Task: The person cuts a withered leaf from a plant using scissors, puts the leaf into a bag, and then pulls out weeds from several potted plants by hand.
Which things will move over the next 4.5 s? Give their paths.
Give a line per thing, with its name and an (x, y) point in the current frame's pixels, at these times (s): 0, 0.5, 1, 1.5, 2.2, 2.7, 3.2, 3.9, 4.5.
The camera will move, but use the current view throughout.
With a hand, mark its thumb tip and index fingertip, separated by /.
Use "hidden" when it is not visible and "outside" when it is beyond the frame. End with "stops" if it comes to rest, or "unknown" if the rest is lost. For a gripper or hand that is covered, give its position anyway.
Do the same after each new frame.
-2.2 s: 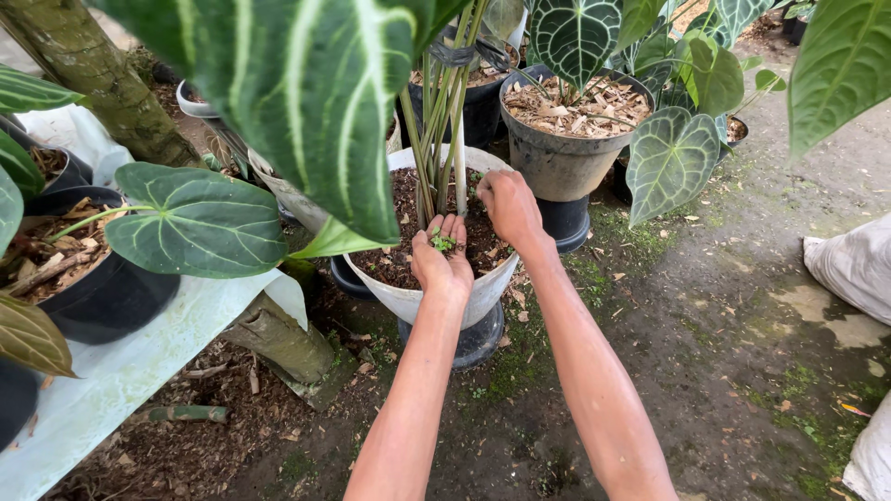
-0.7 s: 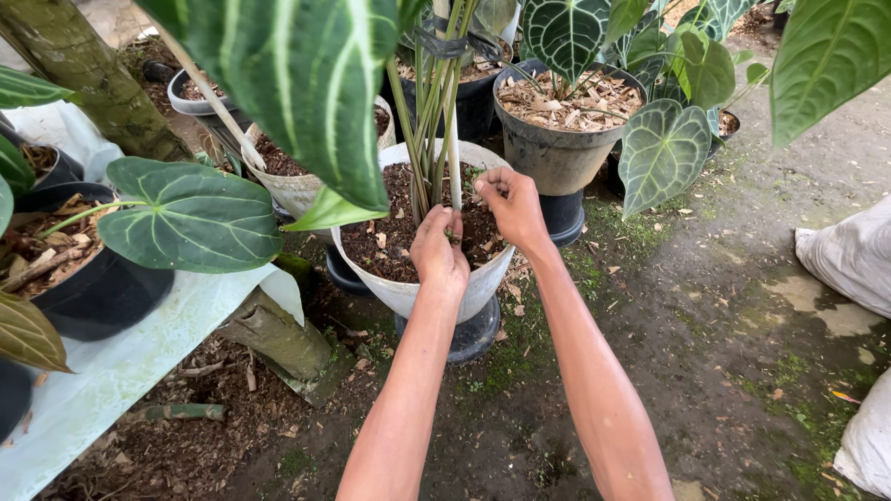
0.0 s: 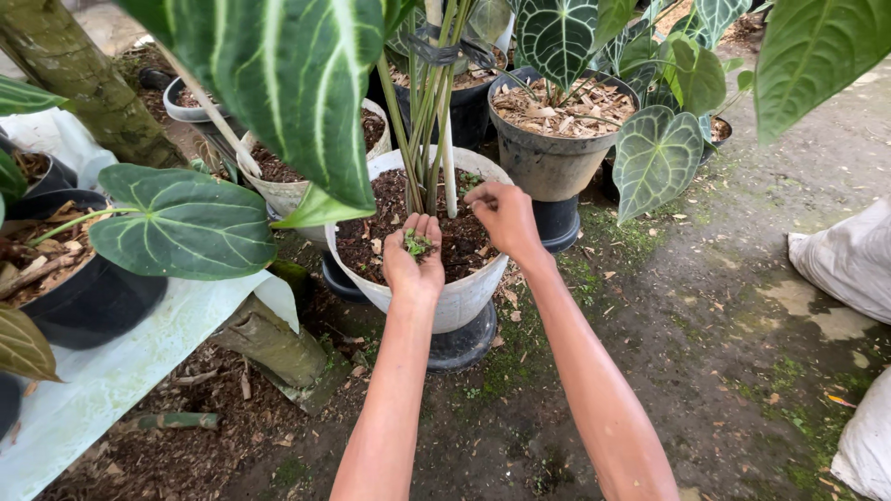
bunch of small green weeds: (416, 245) (416, 246) (415, 243) (450, 234) stops
left hand: (399, 231)/(415, 215) (396, 231)/(414, 220) (397, 234)/(414, 218) (434, 219)/(452, 213) (427, 223)/(443, 217) stops
right hand: (476, 205)/(470, 196) (452, 218)/(451, 217) (419, 237)/(420, 231) (495, 187)/(496, 182) (495, 195)/(499, 198) (486, 192)/(489, 187) (471, 201)/(482, 194) (474, 190)/(479, 190) (480, 191)/(476, 184)

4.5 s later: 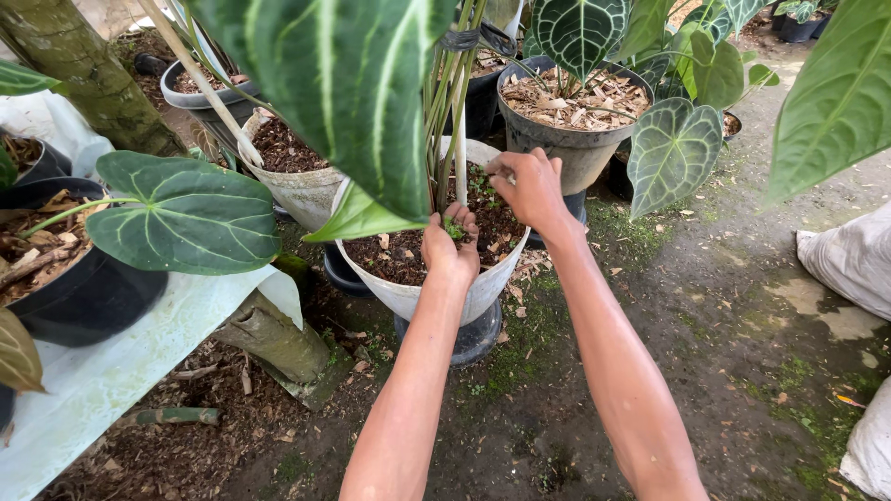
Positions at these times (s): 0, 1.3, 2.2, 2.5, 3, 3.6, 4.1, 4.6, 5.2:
right hand: (492, 185)/(487, 178) (483, 181)/(482, 177) (493, 177)/(489, 169) (496, 181)/(485, 162) (487, 175)/(481, 175) (474, 184)/(471, 178) (482, 175)/(479, 166) (456, 205)/(453, 204) (512, 200)/(506, 198)

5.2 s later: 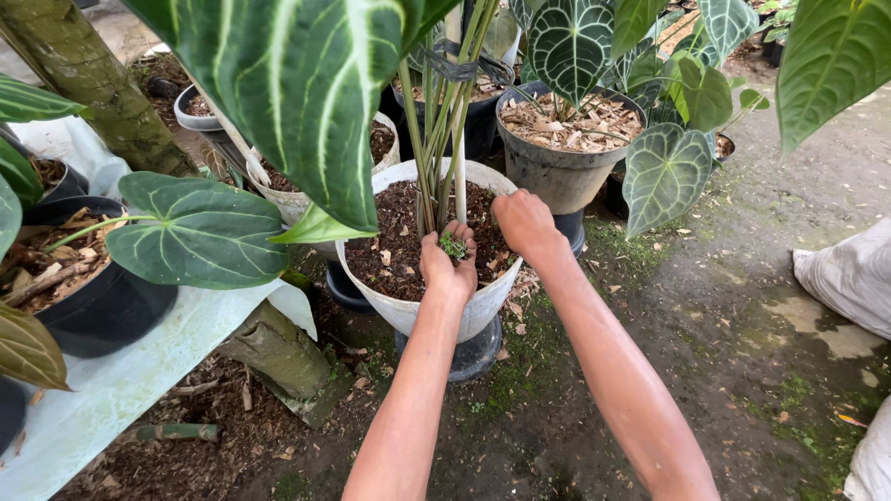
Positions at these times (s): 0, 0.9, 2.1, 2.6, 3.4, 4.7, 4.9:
left hand: (432, 234)/(453, 224) (430, 230)/(437, 225) (439, 232)/(445, 227) (436, 234)/(444, 231) (442, 227)/(443, 224) (453, 217)/(464, 208) (461, 219)/(471, 214)
right hand: (511, 219)/(506, 217) (509, 210)/(507, 208) (488, 209)/(490, 171) (489, 196)/(490, 195) (479, 211)/(477, 194) (488, 188)/(486, 158) (494, 185)/(491, 160)

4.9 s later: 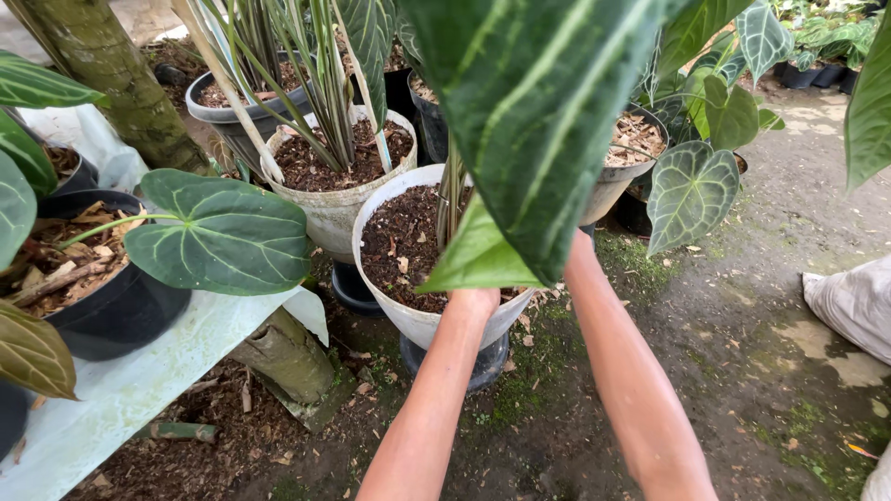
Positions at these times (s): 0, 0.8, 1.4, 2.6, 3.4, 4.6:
bunch of small green weeds: hidden hidden (483, 266) (480, 260) (443, 267) (404, 270)
left hand: (482, 226)/(493, 222) (465, 237)/(466, 236) (460, 240)/(464, 237) (454, 243)/(472, 231) (417, 251)/(445, 237) (378, 257)/(407, 238)
right hand: (515, 192)/(514, 167) (536, 197)/(531, 180) (515, 239)/(515, 222) (491, 243)/(486, 236) (526, 262)/(524, 257) (489, 241)/(486, 238)

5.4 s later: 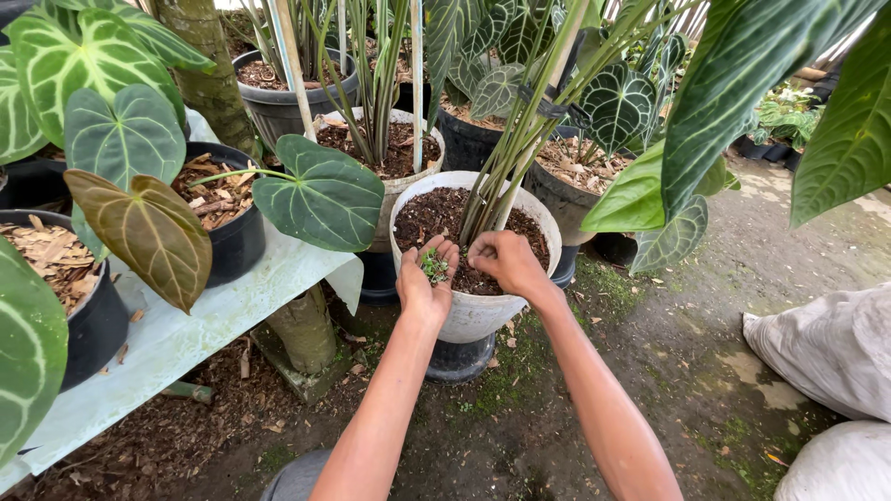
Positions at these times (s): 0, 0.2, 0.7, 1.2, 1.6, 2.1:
right hand: (474, 264)/(475, 259) (455, 249)/(454, 252) (489, 283)/(484, 277) (473, 258)/(475, 254) (461, 242)/(461, 239) (470, 255)/(469, 246)

